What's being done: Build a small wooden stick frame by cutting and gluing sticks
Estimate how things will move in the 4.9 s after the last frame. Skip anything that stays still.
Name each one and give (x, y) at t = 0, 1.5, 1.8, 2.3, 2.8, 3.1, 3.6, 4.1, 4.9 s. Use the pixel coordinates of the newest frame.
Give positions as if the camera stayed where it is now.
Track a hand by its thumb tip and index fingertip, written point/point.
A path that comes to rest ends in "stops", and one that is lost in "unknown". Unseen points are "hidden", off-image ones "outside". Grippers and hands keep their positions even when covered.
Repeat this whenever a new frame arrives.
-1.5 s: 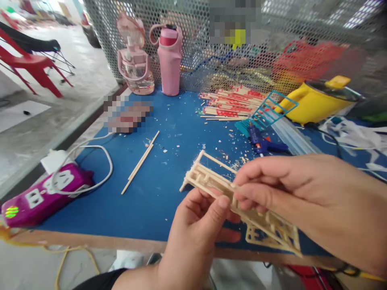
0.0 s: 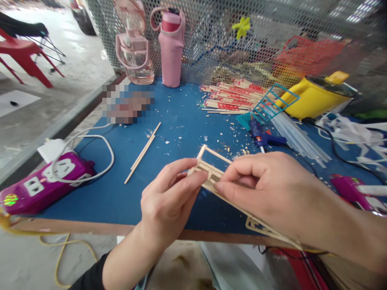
wooden stick frame: (242, 197) (244, 198) (246, 198) (250, 200) (253, 200) (254, 202) (254, 202) (253, 200) (246, 197)
left hand: (194, 183)/(209, 177) (201, 184)/(205, 177) (205, 185)/(209, 183) (204, 182)/(214, 183) (207, 184)/(223, 183) (208, 184)/(223, 183) (208, 185)/(224, 184) (201, 183)/(211, 175) (199, 182)/(212, 175)
right hand: (219, 182)/(228, 197) (215, 183)/(225, 194) (216, 181)/(223, 190) (225, 177)/(224, 181) (273, 181)/(260, 171) (278, 189)/(263, 177) (276, 192)/(262, 179) (263, 195)/(264, 193) (230, 183)/(229, 193)

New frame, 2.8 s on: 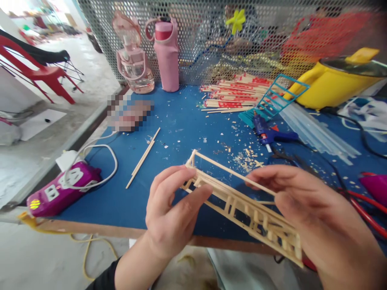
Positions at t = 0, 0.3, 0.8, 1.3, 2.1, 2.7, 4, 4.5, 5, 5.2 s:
left hand: (197, 189)/(210, 188) (198, 189)/(211, 188) (198, 189)/(211, 189) (193, 187)/(197, 180) (190, 186)/(199, 180) (190, 184)/(197, 184) (191, 185)/(200, 186) (194, 186)/(203, 183) (198, 188)/(211, 187) (198, 188)/(211, 188)
right hand: (264, 185)/(254, 174) (268, 195)/(257, 181) (267, 197)/(255, 182) (253, 200)/(250, 198) (219, 187)/(220, 198) (220, 189)/(219, 199) (220, 186)/(220, 200) (219, 187)/(218, 198) stops

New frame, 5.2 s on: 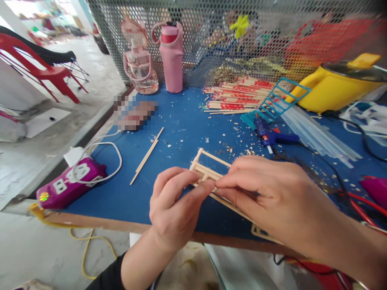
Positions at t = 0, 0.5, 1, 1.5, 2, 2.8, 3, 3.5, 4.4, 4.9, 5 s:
wooden stick frame: (242, 200) (248, 202) (242, 200) (242, 200) (242, 200) (243, 202) (243, 199) (242, 215) (214, 210) stops
long wooden stick: (144, 162) (144, 162) (152, 160) (165, 145) (197, 144) (184, 147) stops
short wooden stick piece: (213, 188) hidden hidden hidden hidden (222, 191) (220, 190) (242, 187) (239, 173) (222, 173) (222, 174)
left hand: (201, 185)/(214, 184) (199, 186)/(209, 175) (138, 172)/(140, 166) (150, 158)/(150, 157) (182, 151)/(179, 151) (226, 197)/(228, 207) (228, 195)/(232, 207) (224, 194)/(233, 206) (218, 163)/(220, 178) (218, 171)/(226, 184) (219, 171)/(226, 183)
right hand: (220, 183)/(219, 192) (271, 185)/(266, 168) (325, 179)/(323, 174) (297, 161)/(285, 163) (285, 167)/(280, 172) (233, 188)/(228, 199) (231, 184)/(227, 196) (242, 185)/(241, 190) (245, 172)/(246, 182) (230, 171)/(234, 184) (232, 172)/(235, 184)

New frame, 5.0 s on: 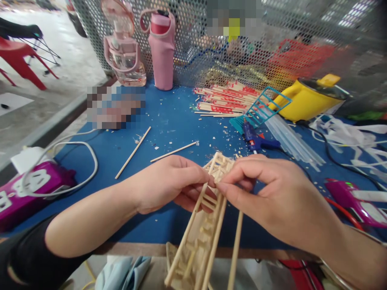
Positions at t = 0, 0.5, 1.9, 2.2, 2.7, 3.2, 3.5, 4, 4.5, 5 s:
short wooden stick piece: (215, 183) (216, 183) (212, 185) (209, 186) (211, 189) (209, 181) (211, 183) (220, 175) (211, 182) (209, 182)
left hand: (212, 180)/(220, 195) (219, 182)/(216, 193) (212, 181)/(219, 193) (212, 189)/(214, 198) (214, 183)/(214, 193) (209, 177)/(212, 195) (214, 177)/(211, 195) (221, 174)/(212, 193) (216, 172)/(214, 192) (209, 174)/(207, 189)
right hand: (225, 181)/(229, 195) (223, 183)/(229, 197) (219, 185)/(221, 196) (218, 185)/(219, 197) (219, 189)/(221, 193) (217, 183)/(220, 195) (214, 183)/(218, 194) (228, 175)/(221, 177) (217, 181)/(220, 188) (217, 180)/(218, 186)

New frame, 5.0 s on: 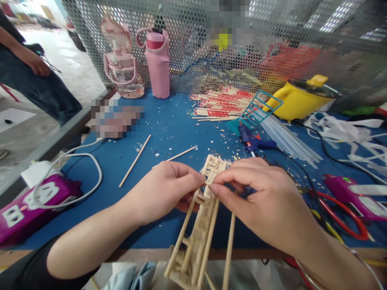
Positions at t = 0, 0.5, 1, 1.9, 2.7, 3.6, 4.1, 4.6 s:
wooden stick frame: (202, 224) (203, 226) (204, 227) (219, 204) (213, 184) stops
short wooden stick piece: (207, 185) (241, 168) (231, 174) (216, 171) outside (304, 288) outside (292, 258)
blue-handled cutting pliers: hidden hidden hidden hidden (312, 186) (289, 182) outside outside
left hand: (207, 177)/(206, 192) (210, 177)/(205, 190) (213, 176)/(206, 190) (208, 165)/(209, 173) outside (304, 286)/(300, 289) outside (296, 266)/(288, 272)
right hand: (214, 183)/(216, 189) (242, 174)/(239, 171) (241, 175)/(231, 170) (223, 169)/(223, 179) outside (332, 213)/(321, 199) outside/(281, 237) outside/(309, 259)

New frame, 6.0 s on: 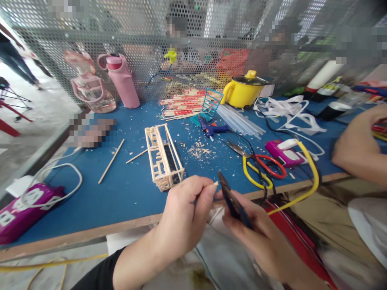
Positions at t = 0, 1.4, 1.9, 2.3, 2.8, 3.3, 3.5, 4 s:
short wooden stick piece: (215, 184) (225, 197) (229, 181) (218, 201) (197, 218) (185, 200) (189, 204) (194, 209)
blue-handled cutting pliers: (232, 201) (198, 150) stops
red and yellow scissors: (254, 162) (253, 160) (314, 137) (244, 172) (229, 195) (207, 233) (207, 226) (210, 223)
left hand: (214, 186)/(217, 195) (222, 197)/(223, 205) (225, 184)/(230, 183) (223, 205)/(226, 211) (194, 219)/(198, 222) (182, 201)/(189, 217) (185, 205)/(192, 218) (189, 213)/(198, 220)
right hand: (225, 214)/(213, 196) (249, 168)/(246, 160) (332, 149)/(334, 155) (262, 192)/(236, 204) (206, 206)/(200, 177) outside/(187, 217) outside/(191, 217) outside/(196, 218)

